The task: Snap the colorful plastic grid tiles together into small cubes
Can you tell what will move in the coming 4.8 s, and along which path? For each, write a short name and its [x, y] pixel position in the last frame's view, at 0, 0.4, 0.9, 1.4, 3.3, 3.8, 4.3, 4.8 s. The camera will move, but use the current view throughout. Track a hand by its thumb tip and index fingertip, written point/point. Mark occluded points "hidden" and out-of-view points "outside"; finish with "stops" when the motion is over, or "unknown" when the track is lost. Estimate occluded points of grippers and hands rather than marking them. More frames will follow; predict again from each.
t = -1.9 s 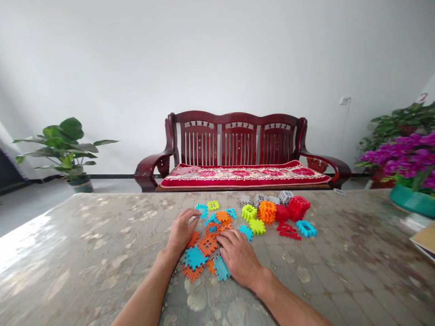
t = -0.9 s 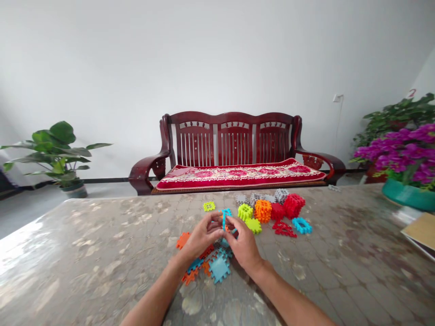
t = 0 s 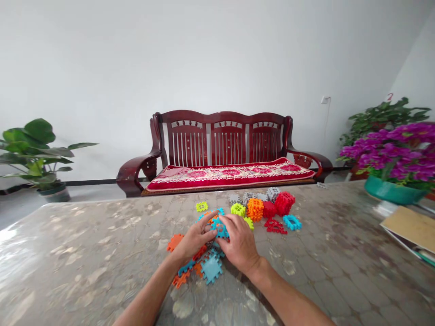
blue window-pattern tile: [220, 226] [257, 209] [297, 216] [292, 220] stops
left hand: [217, 230]/[218, 212] [184, 210]/[181, 203] [178, 217]/[176, 210] [179, 218]/[178, 212] [188, 231]/[195, 229] [189, 230]/[194, 225] [190, 226]/[195, 226] [193, 227]/[196, 225]
right hand: [223, 236]/[219, 216] [259, 217]/[260, 201] [299, 223]/[302, 207] [296, 224]/[299, 209] [210, 224]/[198, 214] [208, 226]/[198, 224] [207, 222]/[200, 222] [205, 205]/[202, 203]

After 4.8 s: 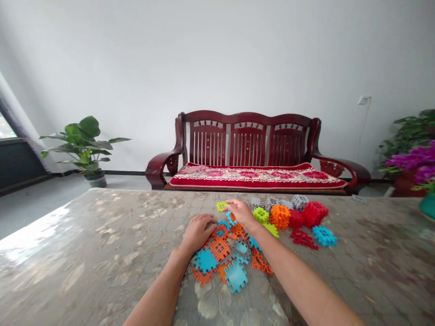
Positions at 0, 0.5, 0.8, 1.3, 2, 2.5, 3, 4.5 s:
blue arch-frame tile: [231, 218] [250, 229] [275, 254] [281, 246] [281, 249] [283, 253] [293, 243] [324, 231]
right hand: [227, 205]/[224, 203] [249, 211]/[242, 210] [272, 230]/[264, 227] [287, 254]/[286, 243] [284, 256]/[281, 242] [286, 259]/[281, 244] [295, 247]/[295, 225] [321, 232]/[334, 224]

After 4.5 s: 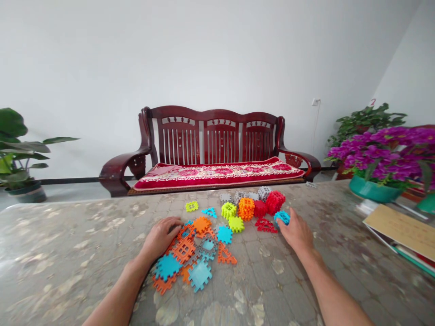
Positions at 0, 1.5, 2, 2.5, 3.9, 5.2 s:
blue open-center tile: [187, 231] [188, 227] [188, 217] [184, 226] [287, 212] [282, 216]
left hand: [180, 228]/[184, 226] [185, 234]/[184, 228] [171, 216]/[181, 219] [180, 220]/[181, 224] [175, 219]/[172, 218] [176, 220]/[173, 220]
right hand: [280, 218]/[290, 209] [195, 225]/[192, 225] [194, 215]/[194, 212] [190, 220]/[191, 221] [288, 219]/[289, 206] [280, 223]/[289, 208]

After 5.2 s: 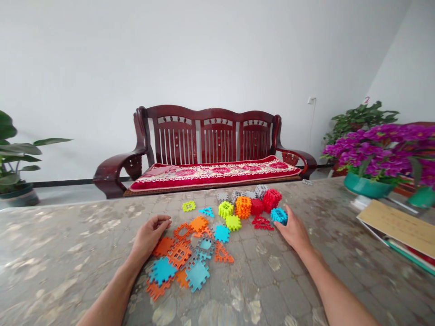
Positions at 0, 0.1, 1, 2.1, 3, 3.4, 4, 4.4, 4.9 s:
orange window-pattern tile: [179, 254] [179, 254] [179, 254] [179, 254] [179, 254] [179, 254] [180, 224] [177, 224] [167, 214]
solid blue square tile: [162, 271] [162, 271] [162, 271] [148, 261] [152, 251] stops
orange triangle tile: [223, 254] [223, 254] [223, 254] [210, 241] hidden hidden hidden hidden hidden
solid blue square tile: [222, 234] [222, 234] [222, 234] [222, 234] [217, 225] hidden hidden hidden hidden
orange lattice tile: [158, 288] [158, 288] [158, 288] [154, 272] [161, 259] stops
orange open-center tile: [183, 232] [183, 232] [183, 232] [180, 218] [180, 214] stops
gray open-center tile: [205, 244] [205, 244] [205, 244] [196, 233] [191, 234] stops
left hand: [172, 221]/[169, 221] [172, 221]/[169, 221] [171, 222]/[172, 221] [159, 216]/[170, 217] [161, 217]/[171, 218] [172, 223]/[175, 221] [176, 233]/[181, 221] [177, 228]/[178, 225] [163, 216]/[165, 219]
right hand: [277, 220]/[285, 205] [277, 221]/[285, 206] [215, 288]/[210, 247] [148, 283]/[155, 254] [196, 245]/[194, 228] [204, 238]/[200, 222] [201, 239]/[198, 223] stops

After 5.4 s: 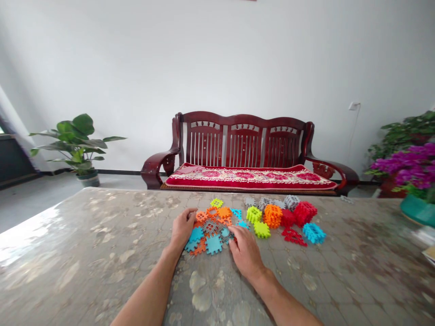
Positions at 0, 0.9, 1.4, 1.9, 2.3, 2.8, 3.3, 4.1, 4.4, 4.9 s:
right hand: [234, 240]/[227, 228] [236, 238]/[230, 225] [265, 229]/[260, 222] [261, 230]/[254, 226] [243, 227]/[242, 218] [239, 230]/[238, 226] [239, 229]/[234, 220] [222, 214]/[224, 204] [222, 215]/[225, 208] [226, 216]/[229, 200]

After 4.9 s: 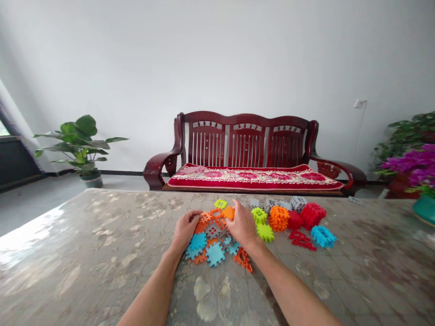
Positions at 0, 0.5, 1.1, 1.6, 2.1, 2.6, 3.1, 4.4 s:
solid bright orange tile: [230, 213] [284, 233] [284, 240] stops
right hand: [231, 218]/[233, 202] [285, 238]/[294, 220] [299, 242]/[294, 231] [304, 246]/[294, 237] [289, 246]/[286, 241] [268, 240]/[262, 236] [235, 214]/[226, 207] [238, 235]/[238, 217]

